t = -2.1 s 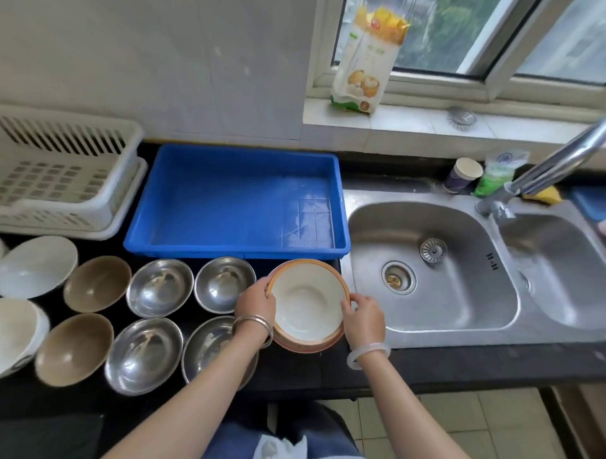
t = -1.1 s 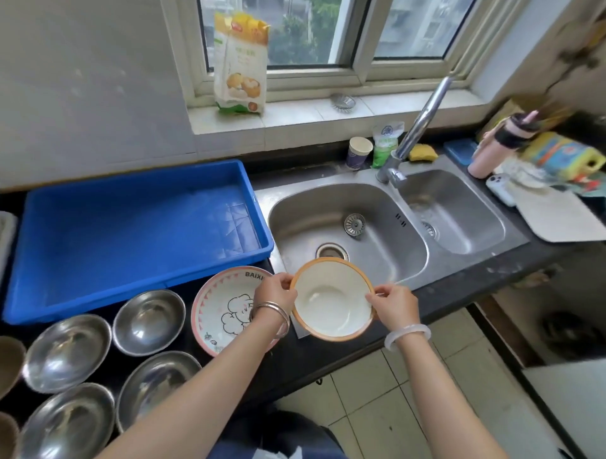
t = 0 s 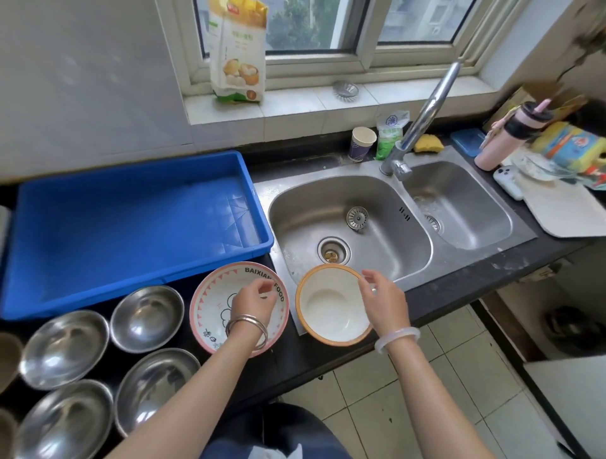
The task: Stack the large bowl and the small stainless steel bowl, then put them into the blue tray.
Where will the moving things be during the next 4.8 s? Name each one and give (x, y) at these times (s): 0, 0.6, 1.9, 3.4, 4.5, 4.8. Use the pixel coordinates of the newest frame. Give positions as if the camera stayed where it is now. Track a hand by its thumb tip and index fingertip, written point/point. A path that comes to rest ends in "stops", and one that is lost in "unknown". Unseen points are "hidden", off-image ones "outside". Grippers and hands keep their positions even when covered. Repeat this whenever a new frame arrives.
large pink-rimmed elephant bowl: (235, 309) (233, 311) (79, 228) (60, 208) (68, 217) (68, 217)
left hand: (274, 290)/(272, 279) (210, 323)/(205, 311) (57, 256)/(62, 245) (56, 242)/(57, 239) (296, 290)/(292, 282) (305, 302)/(301, 290)
right hand: (362, 277)/(361, 272) (272, 277)/(262, 277) (152, 227)/(154, 217) (121, 219)/(127, 215) (344, 277)/(346, 261) (368, 295)/(363, 284)

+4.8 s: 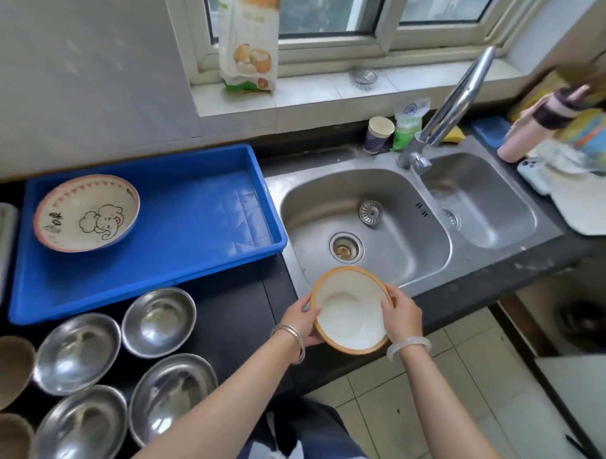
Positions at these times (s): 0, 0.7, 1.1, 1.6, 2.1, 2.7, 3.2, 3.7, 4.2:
orange-rimmed cream bowl: (351, 309) (211, 240) (102, 207) (80, 203) stops
small stainless steel bowl: (158, 323) (158, 323) (158, 323) (158, 323) (158, 323) (158, 323) (160, 323) (167, 305) (191, 325)
small stainless steel bowl: (172, 397) (172, 397) (172, 397) (172, 397) (172, 397) (172, 397) (185, 399) (188, 368) (193, 344)
left hand: (320, 307)/(316, 293) (157, 248)/(167, 251) (46, 228)/(57, 223) (35, 225)/(45, 218) (42, 229)/(46, 223) (93, 309)/(94, 303) (150, 389)/(157, 365) (160, 358)/(157, 349) (160, 346)/(160, 332)
right hand: (386, 300)/(380, 287) (250, 226)/(249, 218) (144, 190)/(144, 187) (123, 188)/(117, 187) (120, 189)/(121, 185) (148, 235)/(138, 238) (190, 311)/(190, 308) (211, 294)/(201, 302) (224, 304)/(220, 306)

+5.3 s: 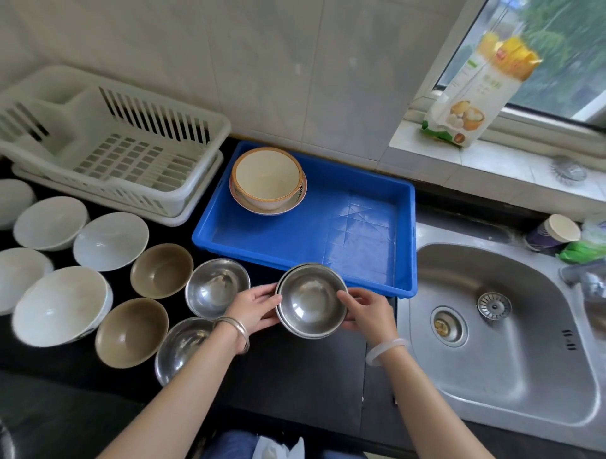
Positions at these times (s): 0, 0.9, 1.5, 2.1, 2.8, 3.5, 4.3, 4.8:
small stainless steel bowl: (312, 300) (334, 217) (334, 195) stops
small stainless steel bowl: (311, 309) (332, 228) (332, 204) (331, 197) stops
small stainless steel bowl: (218, 289) (218, 289) (218, 289) (218, 289) (218, 289) (223, 286) (212, 347) (225, 316)
small stainless steel bowl: (186, 349) (186, 349) (186, 349) (186, 349) (186, 349) (197, 354) (215, 350) (229, 320)
left hand: (280, 298)/(280, 283) (312, 218)/(311, 215) (316, 203)/(316, 205) (315, 201)/(313, 203) (239, 302)/(237, 293) (172, 381)/(162, 369) (184, 370)/(181, 357) (195, 327)/(194, 317)
right hand: (338, 292)/(338, 295) (356, 213)/(355, 218) (356, 199)/(352, 203) (358, 197)/(352, 200) (281, 278)/(275, 283) (256, 287)/(252, 293) (240, 328)/(238, 326) (253, 306)/(254, 297)

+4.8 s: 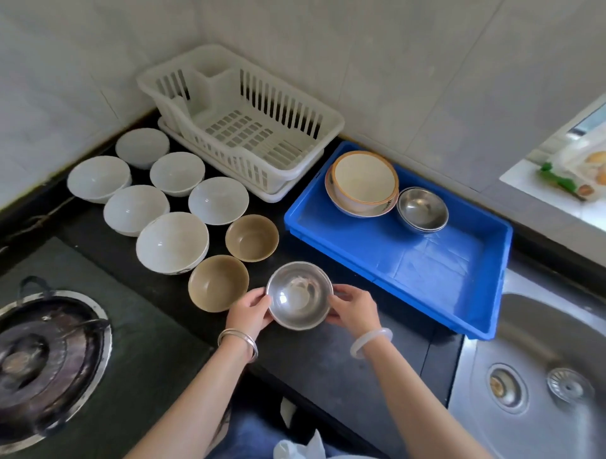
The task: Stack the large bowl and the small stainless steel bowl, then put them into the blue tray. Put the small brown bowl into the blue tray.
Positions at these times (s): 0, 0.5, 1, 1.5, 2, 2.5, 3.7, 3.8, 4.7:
small stainless steel bowl: (299, 295) (399, 236) (436, 204) (429, 204) stops
small stainless steel bowl: (299, 300) (399, 239) (437, 206) (431, 205) (432, 207) hidden hidden hidden hidden
small brown bowl: (252, 238) (252, 238) (252, 238) (252, 238) (252, 238) (252, 238) (247, 244) (235, 258) (225, 280)
small brown bowl: (219, 283) (219, 283) (219, 283) (219, 283) (219, 283) (219, 283) (222, 285) (218, 291) (232, 285)
left hand: (271, 296)/(274, 286) (368, 230)/(373, 225) (413, 202)/(413, 201) (412, 206)/(406, 203) (413, 210)/(406, 208) (382, 223)/(382, 218) (196, 302)/(192, 284) (192, 297)/(192, 285) (194, 291)/(202, 288)
right hand: (325, 295)/(326, 287) (423, 250)/(423, 245) (459, 220)/(455, 214) (452, 216)/(442, 214) (455, 214)/(445, 213) (436, 236)/(423, 235) (274, 249)/(265, 249) (262, 256)/(256, 254) (251, 278)/(249, 270)

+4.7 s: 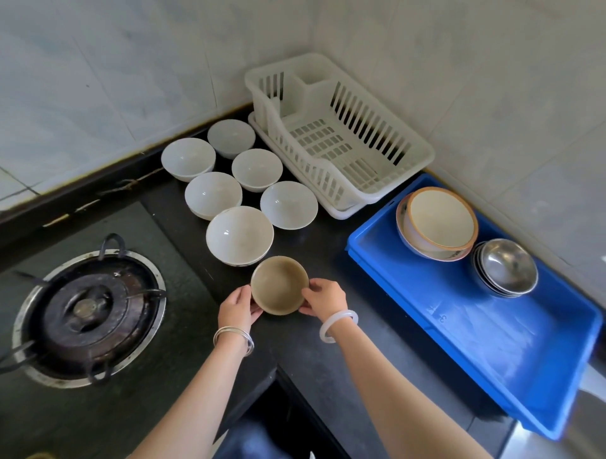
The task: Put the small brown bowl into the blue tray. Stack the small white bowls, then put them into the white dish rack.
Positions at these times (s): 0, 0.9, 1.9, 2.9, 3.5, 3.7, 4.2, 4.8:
small brown bowl: (279, 285) (520, 321) (546, 311) stops
small brown bowl: (279, 290) (501, 323) (523, 315) hidden hidden hidden hidden hidden
small white bowl: (289, 205) (289, 205) (289, 205) (289, 205) (289, 205) (287, 205) (293, 197) (241, 229)
left hand: (248, 288)/(255, 286) (495, 304)/(493, 300) (522, 311)/(530, 307) (472, 293)/(471, 290) (249, 259)/(239, 241) (228, 259)/(209, 236) (219, 255)/(210, 241) (211, 243)/(210, 238)
right hand: (303, 290)/(302, 281) (532, 349)/(530, 342) (546, 337)/(546, 331) (512, 322)/(497, 316) (312, 228)/(312, 225) (305, 223)/(301, 222) (316, 216)/(308, 208) (272, 227)/(266, 231)

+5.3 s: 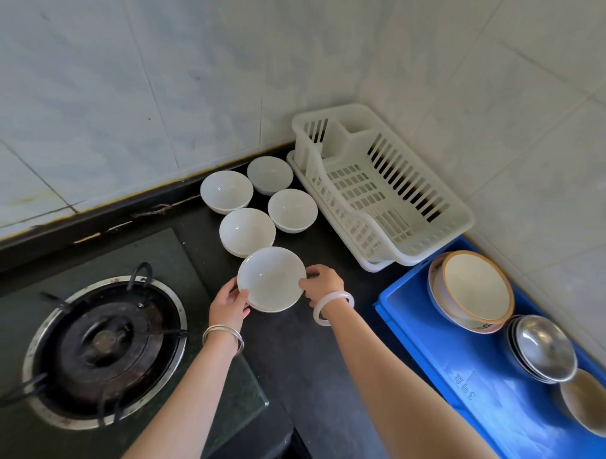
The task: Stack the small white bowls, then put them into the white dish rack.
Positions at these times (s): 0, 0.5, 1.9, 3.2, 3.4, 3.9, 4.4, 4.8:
small white bowl: (272, 278) (278, 274) (367, 162) stops
white bowl with dark marking: (271, 287) (277, 282) (362, 179) stops
small white bowl: (293, 210) (293, 210) (293, 210) (293, 210) (293, 211) (289, 203) (249, 227) (251, 232)
left hand: (247, 291)/(242, 276) (251, 284)/(250, 271) (349, 162)/(348, 159) (243, 232)/(231, 217) (228, 244)/(211, 227) (229, 246)/(222, 234) (220, 231)/(223, 231) (228, 241)/(224, 229)
right hand: (301, 282)/(304, 271) (305, 284)/(301, 269) (386, 171)/(384, 172) (309, 225)/(314, 224) (306, 227)/(304, 229) (308, 218)/(300, 214) (274, 225)/(271, 228) (273, 230)/(272, 224)

